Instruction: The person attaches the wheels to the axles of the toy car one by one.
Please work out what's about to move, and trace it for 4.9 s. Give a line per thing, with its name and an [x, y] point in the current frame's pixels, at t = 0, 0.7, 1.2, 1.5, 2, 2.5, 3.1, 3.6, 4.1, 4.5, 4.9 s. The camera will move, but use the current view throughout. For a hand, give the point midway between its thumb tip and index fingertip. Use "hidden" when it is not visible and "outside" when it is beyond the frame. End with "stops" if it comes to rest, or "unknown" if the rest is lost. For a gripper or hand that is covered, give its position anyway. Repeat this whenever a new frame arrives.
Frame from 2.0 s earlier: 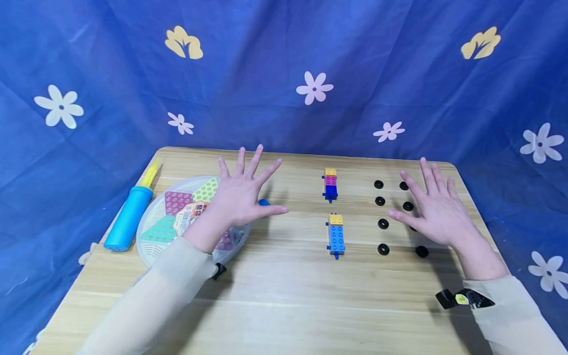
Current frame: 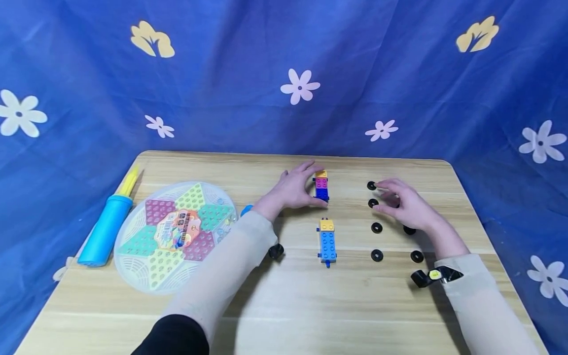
yellow, pink and dark blue block car: [321, 186] [322, 185] [320, 179] [319, 182] [308, 196] [306, 207] [307, 213] [304, 209] [306, 209] [308, 209] [311, 211]
small black wheel: [373, 203] [374, 202] [375, 197] [369, 196] [345, 208] [325, 221] [320, 227] [318, 225] [319, 227] [320, 230] [320, 233]
left hand: [311, 186] [313, 184] [312, 182] [310, 186] [301, 202] [299, 215] [299, 221] [298, 216] [299, 216] [300, 219] [301, 222]
right hand: [361, 196] [358, 201] [358, 198] [352, 197] [332, 209] [315, 222] [306, 230] [306, 228] [307, 230] [308, 216] [305, 223]

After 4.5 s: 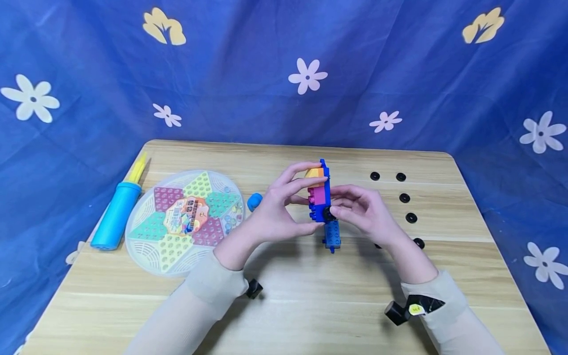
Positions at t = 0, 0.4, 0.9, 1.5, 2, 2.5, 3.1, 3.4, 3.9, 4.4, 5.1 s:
yellow, pink and dark blue block car: [319, 193] [321, 195] [323, 192] [321, 193] [312, 195] [309, 198] [310, 200] [314, 202] [317, 203] [321, 204] [322, 206]
small black wheel: [329, 214] [329, 217] [328, 215] [326, 216] [318, 216] [315, 220] [316, 221] [319, 223] [323, 225] [326, 226] [328, 227]
small black wheel: [375, 177] [375, 177] [375, 177] [375, 177] [375, 177] [375, 177] [377, 173] [372, 170] [358, 178] [342, 190] [332, 196]
left hand: [309, 204] [310, 207] [309, 186] [310, 181] [302, 182] [299, 187] [300, 188] [304, 190] [308, 192] [311, 193] [313, 196]
right hand: [316, 202] [313, 208] [314, 207] [313, 209] [349, 195] [361, 177] [359, 171] [356, 169] [340, 178] [323, 193] [315, 199]

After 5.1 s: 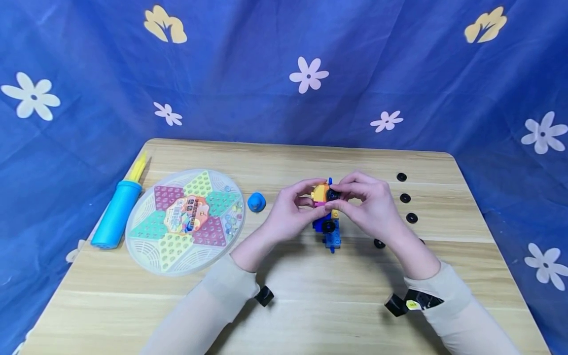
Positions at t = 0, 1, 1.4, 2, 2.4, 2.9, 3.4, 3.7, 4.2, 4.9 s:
yellow, pink and dark blue block car: [323, 205] [322, 205] [320, 206] [318, 204] [320, 208] [322, 202] [326, 191] [322, 191] [316, 190] [313, 193]
small black wheel: [328, 227] [328, 227] [323, 227] hidden hidden hidden hidden hidden hidden [317, 174]
left hand: [314, 195] [312, 196] [309, 196] [309, 206] [307, 209] [304, 200] [298, 183] stops
right hand: [315, 198] [313, 199] [317, 203] [315, 205] [308, 210] [318, 208] [325, 204] [319, 206] [313, 214] [351, 192]

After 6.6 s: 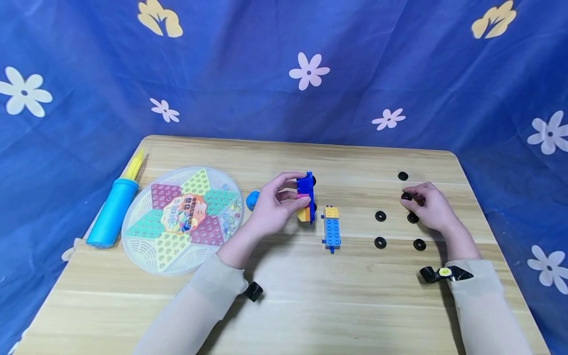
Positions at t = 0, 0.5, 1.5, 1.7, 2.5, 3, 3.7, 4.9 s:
yellow, pink and dark blue block car: [306, 198] [310, 200] [317, 200] stops
small black wheel: [314, 180] [319, 183] [326, 183] [328, 183] [326, 179] [326, 181] hidden [324, 179]
small black wheel: [406, 197] [406, 187] [360, 199] [351, 204] [332, 214] [328, 218] [326, 221] [329, 213]
left hand: [293, 188] [297, 189] [306, 188] [307, 189] [307, 185] stops
right hand: [390, 195] [390, 185] [341, 200] [332, 206] [312, 218] [309, 223] [306, 224] [311, 216]

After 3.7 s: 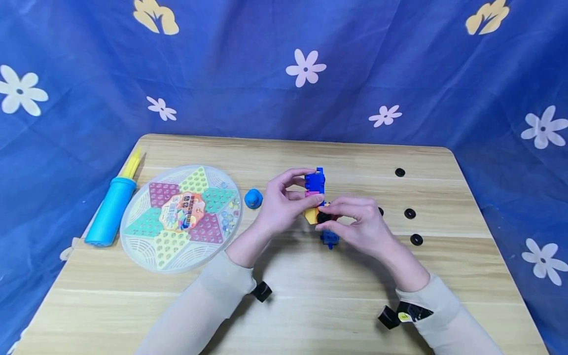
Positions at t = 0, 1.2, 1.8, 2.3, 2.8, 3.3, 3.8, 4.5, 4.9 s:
right hand: [304, 221] [309, 212] [310, 219] [311, 218] [357, 191] [384, 170] [387, 169] [383, 171] [377, 167]

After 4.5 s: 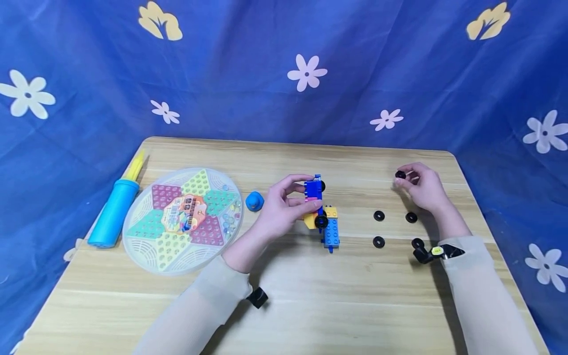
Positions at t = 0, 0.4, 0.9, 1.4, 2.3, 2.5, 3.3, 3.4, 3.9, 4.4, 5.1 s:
yellow, pink and dark blue block car: [314, 203] [317, 205] [319, 206] [319, 207] [321, 210] [321, 210] [323, 213] [323, 213] [321, 212] [318, 209] [319, 207]
small black wheel: [321, 222] [323, 224] [325, 225] [326, 225] [329, 229] [329, 230] [333, 232] [333, 232] [327, 232] [319, 228] hidden
small black wheel: [400, 176] [396, 172] [381, 178] [361, 190] [334, 200] [331, 200] [333, 201] [333, 201] [332, 202] [329, 206] hidden
left hand: [302, 190] [306, 192] [307, 193] [307, 194] [310, 199] [311, 200] [313, 205] [313, 204] [311, 202] [307, 201] [310, 207]
right hand: [384, 174] [378, 171] [359, 177] [340, 189] [314, 201] [313, 202] [312, 202] [312, 202] [315, 204] [320, 200] [310, 207]

